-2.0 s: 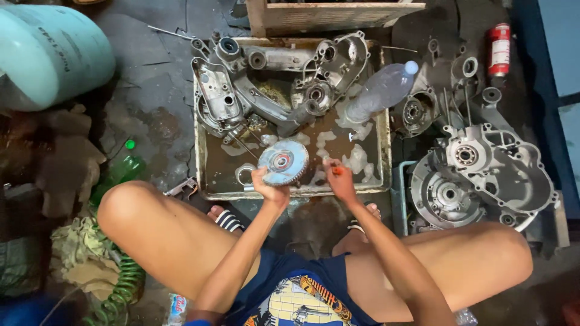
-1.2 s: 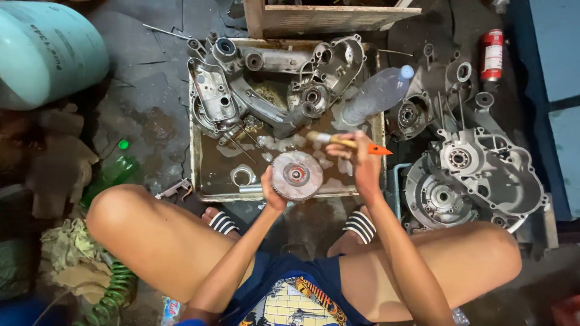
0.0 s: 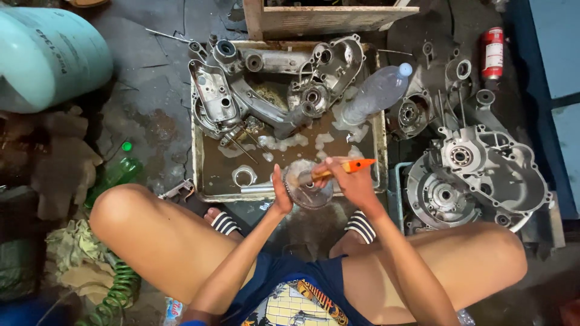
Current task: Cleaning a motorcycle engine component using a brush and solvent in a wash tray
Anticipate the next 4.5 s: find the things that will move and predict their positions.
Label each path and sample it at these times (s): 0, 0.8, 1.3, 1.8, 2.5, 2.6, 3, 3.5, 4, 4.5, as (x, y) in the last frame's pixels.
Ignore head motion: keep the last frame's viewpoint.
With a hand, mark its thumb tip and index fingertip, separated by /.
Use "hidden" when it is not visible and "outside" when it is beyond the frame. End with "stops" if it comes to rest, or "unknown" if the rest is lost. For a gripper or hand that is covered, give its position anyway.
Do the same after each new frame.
round metal gear cluster with shaft: (307, 184) (302, 179) (300, 174) (298, 172) (304, 180) (305, 181) stops
left hand: (278, 167)/(302, 162) (262, 167)/(280, 159) (262, 165)/(279, 158) (268, 162)/(286, 153) (274, 173)/(288, 166) (275, 172)/(289, 167) (268, 177)/(281, 171) (275, 170)/(298, 163) (278, 171)/(304, 161) (278, 170)/(305, 161)
right hand: (324, 162)/(315, 176) (326, 160)/(318, 178) (322, 164)/(312, 182) (328, 163)/(317, 180) (331, 155)/(326, 169) (322, 160)/(319, 180) (332, 157)/(328, 179) (325, 166)/(317, 169) (327, 168)/(325, 176) (325, 165)/(323, 182)

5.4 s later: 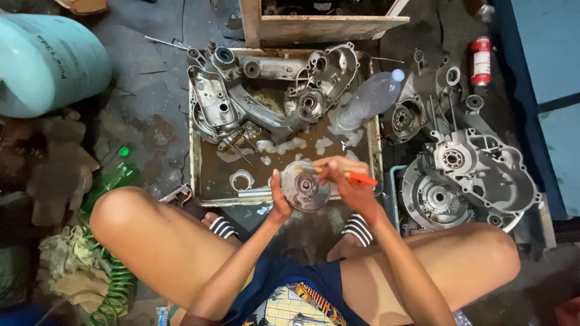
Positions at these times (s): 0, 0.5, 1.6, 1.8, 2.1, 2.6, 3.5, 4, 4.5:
round metal gear cluster with shaft: (304, 186) (301, 184) (294, 177) (293, 176) (293, 176) (293, 175) (293, 178) (303, 187) (306, 188)
paintbrush with orange handle: (338, 174) (340, 176) (341, 179) (336, 188) (338, 182) (341, 183) (349, 179) (340, 181) (335, 176)
left hand: (271, 173)/(295, 167) (271, 173)/(293, 167) (256, 170)/(271, 162) (264, 166)/(284, 154) (262, 169)/(278, 158) (264, 169)/(278, 162) (262, 174)/(275, 164) (276, 175)/(296, 166) (281, 174)/(301, 164)
right hand: (328, 162)/(317, 183) (329, 162)/(322, 183) (326, 168)/(319, 189) (318, 175)/(311, 197) (323, 170)/(314, 188) (327, 168)/(316, 186) (338, 164)/(331, 185) (323, 168)/(312, 187) (321, 165)/(310, 178)

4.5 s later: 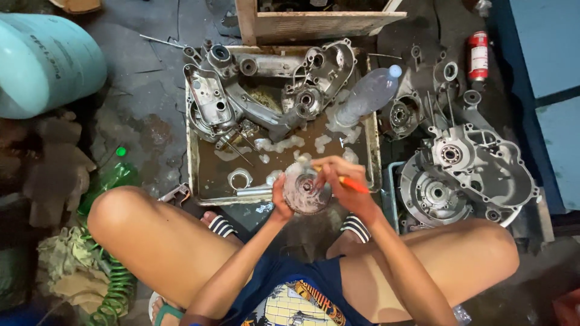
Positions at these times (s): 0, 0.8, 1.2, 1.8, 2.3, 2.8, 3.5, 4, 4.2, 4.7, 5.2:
paintbrush with orange handle: (335, 176) (335, 175) (345, 175) (346, 172) (346, 176) (340, 179) (349, 169) (339, 174) (336, 179) (338, 181) (338, 184)
left hand: (281, 174)/(301, 164) (283, 172)/(306, 163) (288, 170)/(312, 162) (280, 169)/(299, 163) (279, 167)/(301, 158) (283, 166)/(303, 155) (281, 168)/(315, 161) (285, 178)/(313, 179) (282, 173)/(323, 177) (279, 168)/(289, 166) (281, 160)/(295, 167)
right hand: (321, 165)/(310, 178) (322, 164)/(317, 185) (331, 160)/(324, 190) (338, 157)/(328, 181) (339, 158)/(329, 182) (329, 164)/(316, 184) (335, 154)/(323, 175) (335, 154)/(323, 183) (323, 165)/(310, 178) (332, 161)/(319, 187) (327, 165)/(318, 185)

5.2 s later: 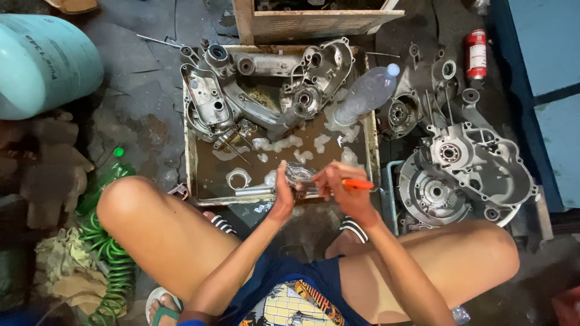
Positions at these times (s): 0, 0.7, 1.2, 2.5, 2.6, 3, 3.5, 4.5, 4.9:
round metal gear cluster with shaft: (300, 179) (293, 179) (292, 173) (291, 170) (290, 170) (290, 171) (290, 171) (287, 170) (285, 169)
paintbrush with orange handle: (335, 185) (331, 185) (337, 185) (333, 188) (323, 195) (323, 195) (330, 193) (335, 191) (321, 200)
left hand: (278, 160)/(293, 167) (277, 156)/(295, 162) (279, 153)/(296, 156) (270, 154)/(285, 155) (269, 159)/(287, 160) (270, 159)/(283, 159) (272, 161)/(284, 160) (263, 166)/(275, 160) (265, 167)/(279, 161)
right hand: (324, 166)/(315, 186) (319, 171)/(307, 181) (320, 173)/(317, 174) (326, 174)/(319, 178) (310, 184)/(306, 188) (309, 184)/(304, 188) (316, 178)/(309, 183) (322, 177)/(316, 185) (305, 189)/(301, 196)

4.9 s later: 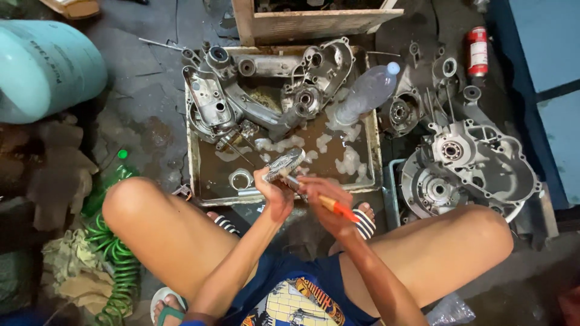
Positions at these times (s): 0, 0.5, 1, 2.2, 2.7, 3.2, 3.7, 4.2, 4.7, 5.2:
round metal gear cluster with shaft: (285, 168) (287, 170) (287, 169) (287, 169) (290, 169) (298, 174) (297, 180) (291, 178) (283, 174) (279, 168)
paintbrush with orange handle: (321, 198) (342, 183) (346, 180) (346, 186) (348, 172) (332, 159) (321, 160) (315, 162) (326, 177) (327, 166)
left hand: (266, 167)/(280, 161) (266, 164)/(283, 158) (267, 162)/(291, 158) (264, 164)/(290, 159) (265, 163)/(297, 160) (272, 155)/(311, 161) (274, 163)/(307, 176) (274, 164)/(295, 177) (263, 159)/(290, 174) (266, 153)/(289, 169)
right hand: (304, 188)/(302, 194) (330, 170)/(323, 176) (333, 164)/(327, 175) (334, 170)/(327, 180) (336, 158)/(326, 158) (313, 171)/(308, 165) (304, 172)/(305, 168) (297, 174)/(296, 162) (320, 168)/(326, 179) (340, 154)/(316, 158)

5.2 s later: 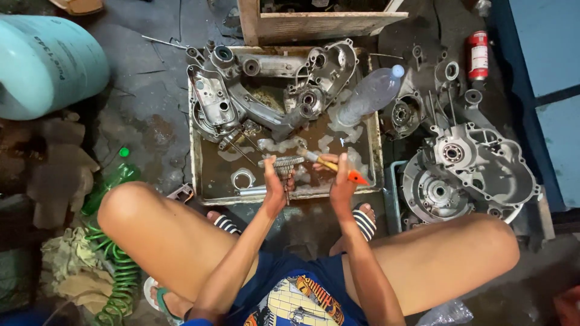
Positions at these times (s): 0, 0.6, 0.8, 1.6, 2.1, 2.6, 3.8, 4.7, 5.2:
round metal gear cluster with shaft: (284, 168) (289, 172) (291, 170) (294, 172) (293, 174) (294, 174) (294, 172) (293, 175) (292, 175)
paintbrush with orange handle: (333, 167) (328, 184) (326, 189) (329, 186) (334, 177) (340, 175) (345, 175) stops
left hand: (271, 152)/(293, 168) (283, 157)/(286, 172) (285, 155)/(289, 170) (289, 156)/(295, 173) (288, 158)/(296, 174) (284, 158)/(301, 175) (268, 159)/(303, 169) (270, 159)/(305, 173) (271, 161)/(303, 177)
right hand: (345, 155)/(321, 159) (332, 172)/(315, 176) (320, 176)/(304, 182) (329, 172)/(313, 178) (342, 170)/(328, 176) (341, 163)/(327, 170) (357, 169)/(339, 173) (358, 166)/(341, 170) (356, 164)/(341, 169)

